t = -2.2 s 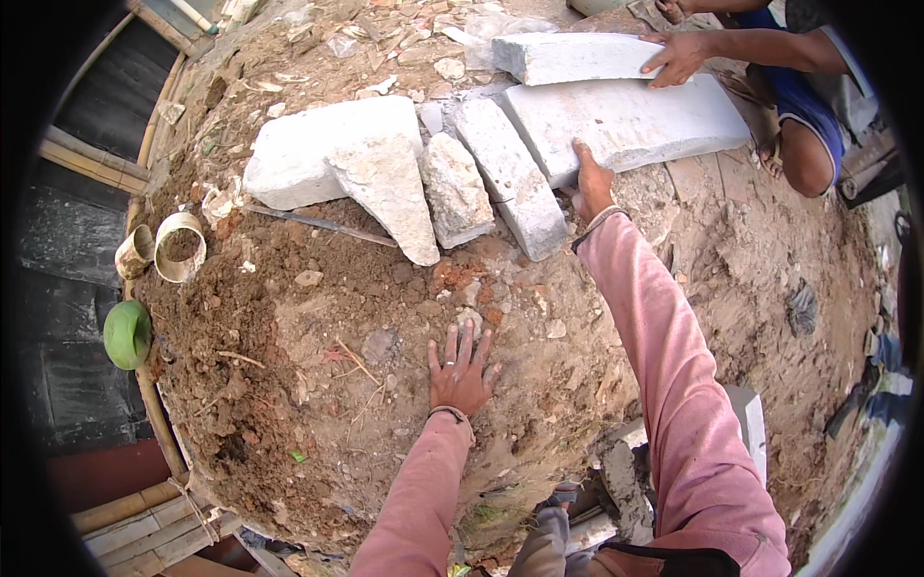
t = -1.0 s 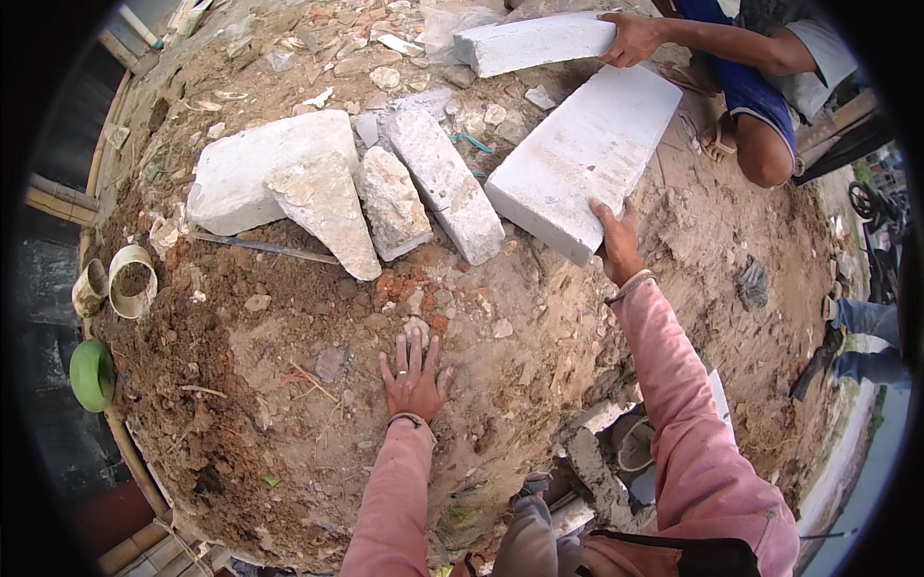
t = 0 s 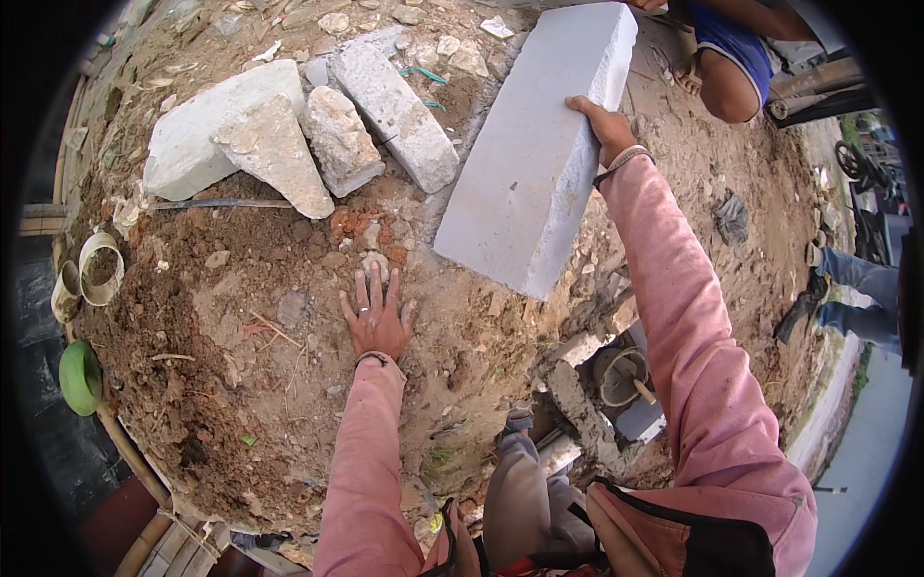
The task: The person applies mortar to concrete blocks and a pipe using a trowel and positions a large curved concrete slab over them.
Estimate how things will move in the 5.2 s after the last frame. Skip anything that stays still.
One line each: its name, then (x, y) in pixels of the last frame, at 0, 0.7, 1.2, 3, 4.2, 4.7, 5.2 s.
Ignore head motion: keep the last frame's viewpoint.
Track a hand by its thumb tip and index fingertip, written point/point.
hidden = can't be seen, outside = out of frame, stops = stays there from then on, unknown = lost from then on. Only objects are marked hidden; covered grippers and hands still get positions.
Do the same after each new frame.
long white concrete block with a chipped edge: (537, 151) (645, 397) (634, 516) (619, 455) (603, 452) stops
left hand: (410, 303)/(394, 269) (396, 296)/(370, 260) (575, 508)/(607, 487) (565, 430)/(595, 389) (567, 382)/(554, 375) (565, 376)/(540, 365) (585, 382)/(560, 372)
right hand: (566, 100)/(574, 111) (677, 471)/(702, 425) (645, 539)/(652, 514) (650, 486)/(639, 488) (638, 488)/(627, 489) (637, 481)/(629, 482) (640, 478)/(631, 475)

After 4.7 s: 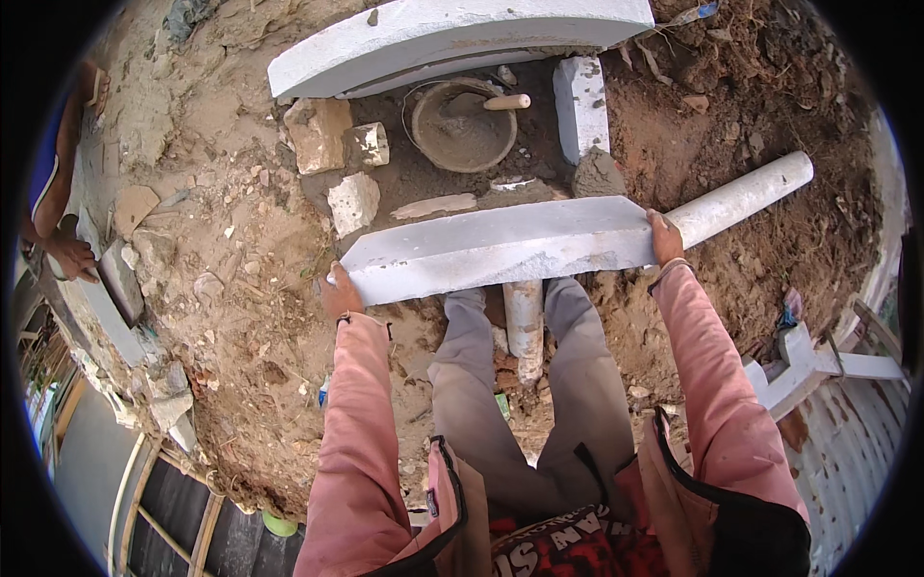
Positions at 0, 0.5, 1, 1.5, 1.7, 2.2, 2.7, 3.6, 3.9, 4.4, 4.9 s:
long white concrete block with a chipped edge: (498, 248) (484, 251) (479, 243) (488, 238) (499, 230) (487, 230) (482, 201) (450, 227) (490, 244) (498, 243) (529, 246)
left hand: (336, 265)/(331, 273) (328, 267)/(321, 276) (319, 261)/(324, 249) (311, 272)/(328, 240) (309, 261)/(330, 228) (305, 269)/(320, 234) (316, 239)/(331, 211) (303, 273)/(317, 234) (311, 267)/(326, 230) (321, 263)/(317, 244) (318, 276)/(318, 255)
right hand: (650, 211)/(649, 213) (654, 198)/(646, 199) (669, 189)/(660, 179) (680, 201)/(653, 188) (686, 203)/(664, 189) (686, 188)/(664, 175) (645, 216)/(653, 163) (332, 339)/(289, 302) (395, 292)/(370, 248) (676, 209)/(669, 184) (682, 226)/(676, 198)

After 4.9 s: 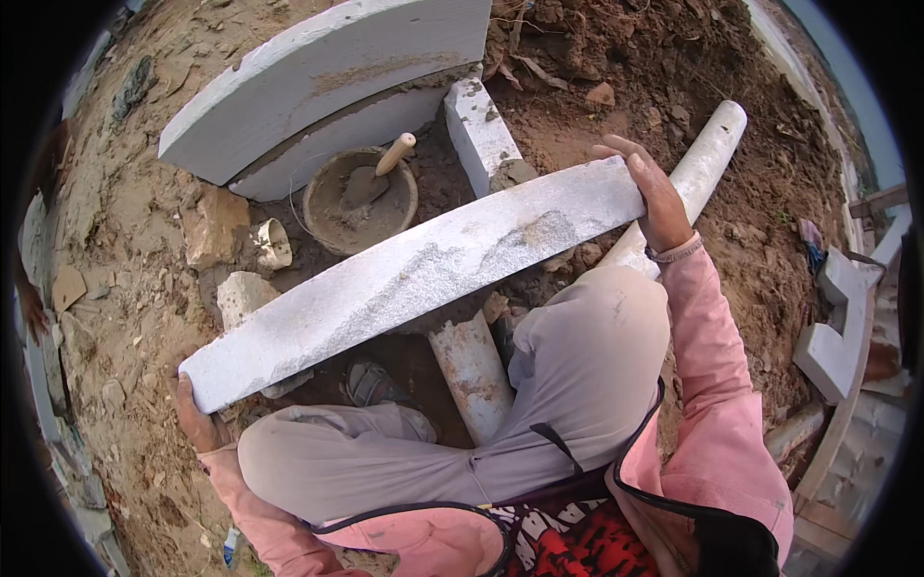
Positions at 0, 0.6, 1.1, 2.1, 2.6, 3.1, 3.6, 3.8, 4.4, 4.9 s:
long white concrete block with a chipped edge: (422, 271) (440, 266) (400, 272) (379, 278) (379, 294) (379, 292) (372, 273) (370, 273) (389, 270) (395, 262)
left hand: (179, 375)/(185, 353) (164, 373)/(177, 362) (165, 382)/(183, 372) (102, 343)/(64, 275) (206, 305)/(172, 262) (242, 325)/(230, 298) (242, 295)/(241, 282) (242, 294)/(239, 279) (403, 214)/(383, 208) (407, 215)/(381, 227)
right hand: (635, 153)/(611, 138) (635, 129)/(604, 102) (553, 175)/(549, 130) (558, 140)/(555, 127) (535, 155)/(538, 149) (536, 140)/(533, 56) (518, 168)/(517, 134) (514, 171)/(519, 151) (513, 168)/(521, 150) (483, 186)/(501, 163)

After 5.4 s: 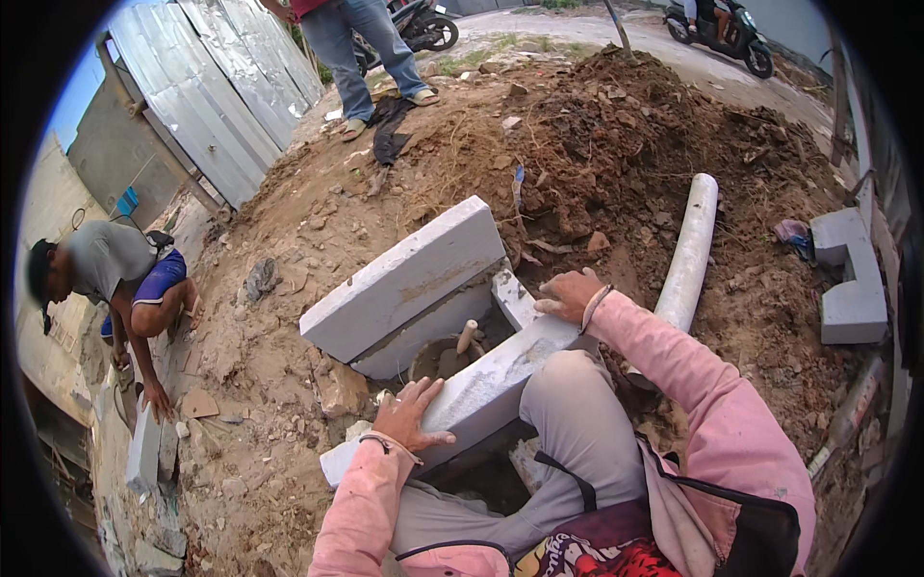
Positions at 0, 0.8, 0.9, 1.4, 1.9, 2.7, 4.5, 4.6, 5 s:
left hand: (452, 439)/(439, 379) (437, 446)/(429, 385) (436, 444)/(426, 381) (412, 417)/(388, 379) (339, 426)/(335, 430) (318, 436)/(322, 444) unknown
right hand: (538, 308)/(546, 293) (557, 287)/(559, 267) (550, 266)/(547, 242) (547, 299)/(559, 294) stops

